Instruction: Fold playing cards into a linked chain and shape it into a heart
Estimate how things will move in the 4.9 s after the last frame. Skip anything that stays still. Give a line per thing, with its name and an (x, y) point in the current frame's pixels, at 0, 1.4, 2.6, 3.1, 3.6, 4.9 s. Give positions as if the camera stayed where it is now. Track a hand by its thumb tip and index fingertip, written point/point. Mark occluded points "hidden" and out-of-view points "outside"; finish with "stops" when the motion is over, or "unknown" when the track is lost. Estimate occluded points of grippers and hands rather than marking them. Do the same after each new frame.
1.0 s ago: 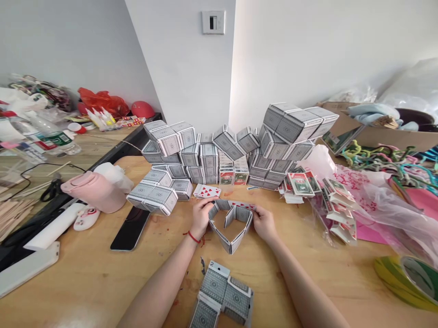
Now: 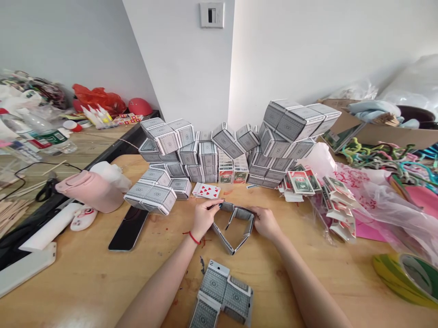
red hearts playing card: (239, 207) (238, 201) (234, 204) (231, 207) (231, 207) (225, 210)
left hand: (219, 206)/(223, 201) (223, 207)/(227, 202) (225, 209)/(231, 205) (223, 210)/(230, 206) (224, 211)/(231, 207) (222, 213)/(226, 209)
right hand: (255, 217)/(242, 213) (246, 205)/(247, 200) (242, 208)/(240, 207) (243, 211)/(238, 213) (242, 210)/(243, 215) (244, 217)/(244, 215)

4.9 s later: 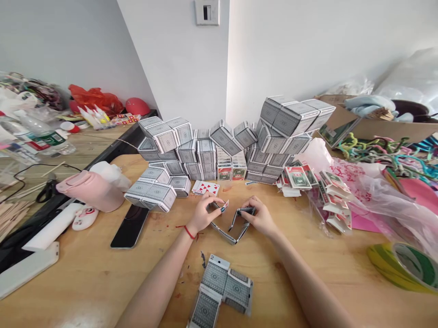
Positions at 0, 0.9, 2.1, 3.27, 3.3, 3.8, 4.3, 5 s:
heart-shaped chain of folded playing cards: (231, 226) (234, 218) (236, 221) stops
red hearts playing card: (224, 206) (226, 206) (230, 214) (230, 213) (230, 213) (230, 215) hidden hidden
left hand: (221, 209)/(225, 205) (223, 208)/(223, 207) (226, 215)/(228, 215) (226, 214)/(225, 216) (226, 214)/(225, 216) (228, 215)/(228, 216) (230, 218)/(230, 219) (226, 214)/(231, 219)
right hand: (243, 212)/(243, 211) (251, 203)/(250, 204) (252, 206)/(250, 207) (251, 206)/(250, 207) (251, 206)/(249, 207) (248, 206)/(248, 209) (254, 204)/(252, 205) (252, 206)/(250, 208)

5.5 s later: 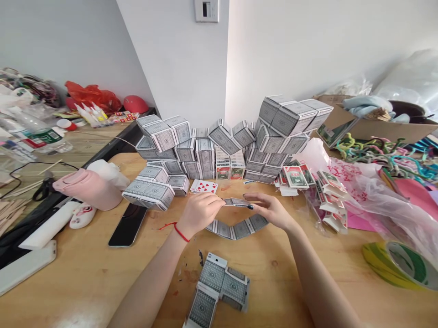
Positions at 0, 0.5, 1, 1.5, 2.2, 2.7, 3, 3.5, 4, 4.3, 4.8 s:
heart-shaped chain of folded playing cards: (237, 219) (236, 188) (238, 193) (239, 194) (237, 196) (237, 197) (237, 199) (238, 200) (232, 194) (236, 196) (240, 205)
left hand: (220, 206)/(227, 207) (227, 190)/(225, 171) (225, 198)/(228, 174) (225, 201)/(226, 173) (224, 203)/(227, 175) (227, 204)/(230, 177) (232, 206)/(235, 179) (235, 208)/(239, 179) (228, 197)/(231, 174) (229, 199)/(234, 182) (230, 200)/(236, 174)
right hand: (250, 208)/(244, 198) (255, 193)/(251, 174) (258, 204)/(253, 180) (257, 207)/(254, 182) (254, 210)/(250, 183) (250, 209)/(246, 183) (248, 209)/(244, 183) (248, 209)/(244, 184) (247, 204)/(245, 173) (250, 204)/(247, 174) (261, 179)/(251, 173)

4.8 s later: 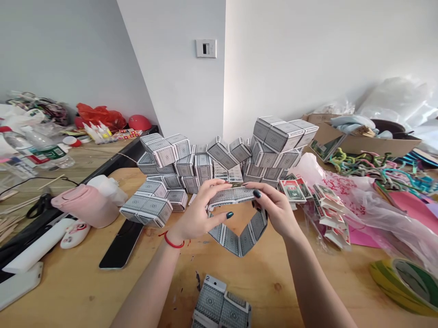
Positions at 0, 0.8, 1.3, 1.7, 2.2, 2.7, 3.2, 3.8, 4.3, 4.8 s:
heart-shaped chain of folded playing cards: (237, 220) (230, 210) (230, 212) (226, 216) (227, 225) (225, 215) (228, 216) (229, 225) (227, 223) (229, 222)
left hand: (228, 214)/(233, 188) (205, 194)/(212, 184) (199, 190)/(212, 186) (192, 188)/(214, 188) (193, 189)/(218, 188) (178, 187)/(206, 183) (186, 188)/(214, 190) (195, 188)/(225, 198) (194, 183)/(222, 195) (201, 184)/(223, 198)
right hand: (257, 193)/(248, 188) (253, 196)/(251, 175) (262, 190)/(248, 185) (261, 194)/(247, 182) (265, 192)/(249, 186) (255, 199)/(241, 184) (261, 190)/(243, 190) (258, 196)/(237, 201) stops

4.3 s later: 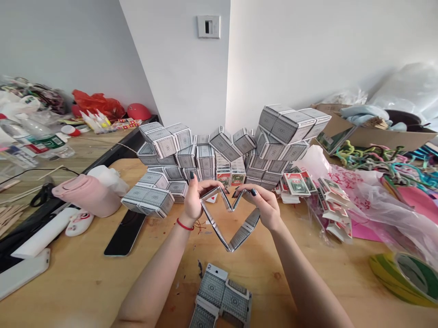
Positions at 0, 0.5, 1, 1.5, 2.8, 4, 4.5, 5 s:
flat L-shaped panel of woven playing cards: (221, 296) (221, 296) (221, 296) (221, 296) (220, 305) (238, 229) (241, 196) (249, 192)
left hand: (196, 175)/(225, 188) (203, 175)/(225, 190) (213, 182)/(229, 197) (225, 203)/(226, 202) (246, 299)/(242, 283) (227, 200)/(233, 199) (221, 186)/(217, 182) (218, 194)/(220, 189)
right hand: (255, 192)/(239, 192) (253, 190)/(238, 194) (252, 192)/(235, 201) (233, 203)/(230, 197) (247, 191)/(245, 191) (245, 199)/(235, 199) (247, 219)/(238, 195) (256, 203)/(250, 185)

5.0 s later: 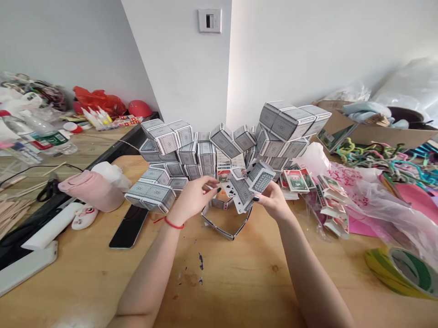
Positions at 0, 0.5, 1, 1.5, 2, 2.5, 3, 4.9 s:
heart-shaped chain of folded playing cards: (227, 220) (227, 220) (227, 220) (227, 220) (227, 220) (227, 220) (227, 220) (229, 229)
flat L-shaped panel of woven playing cards: (248, 187) (255, 185) (251, 189) (248, 195) (261, 208) (288, 230) (278, 231) (227, 215)
black smartphone: (129, 227) (129, 227) (131, 215) (130, 225) (129, 232) stops
left hand: (218, 190)/(219, 185) (136, 233)/(113, 220) (147, 215)/(125, 208) unknown
right hand: (255, 198)/(249, 182) (262, 196)/(254, 180) (261, 199)/(252, 186) (259, 203)/(252, 192) (269, 213)/(266, 197) (310, 219)/(287, 208) (297, 221)/(279, 210) (223, 218)/(225, 206)

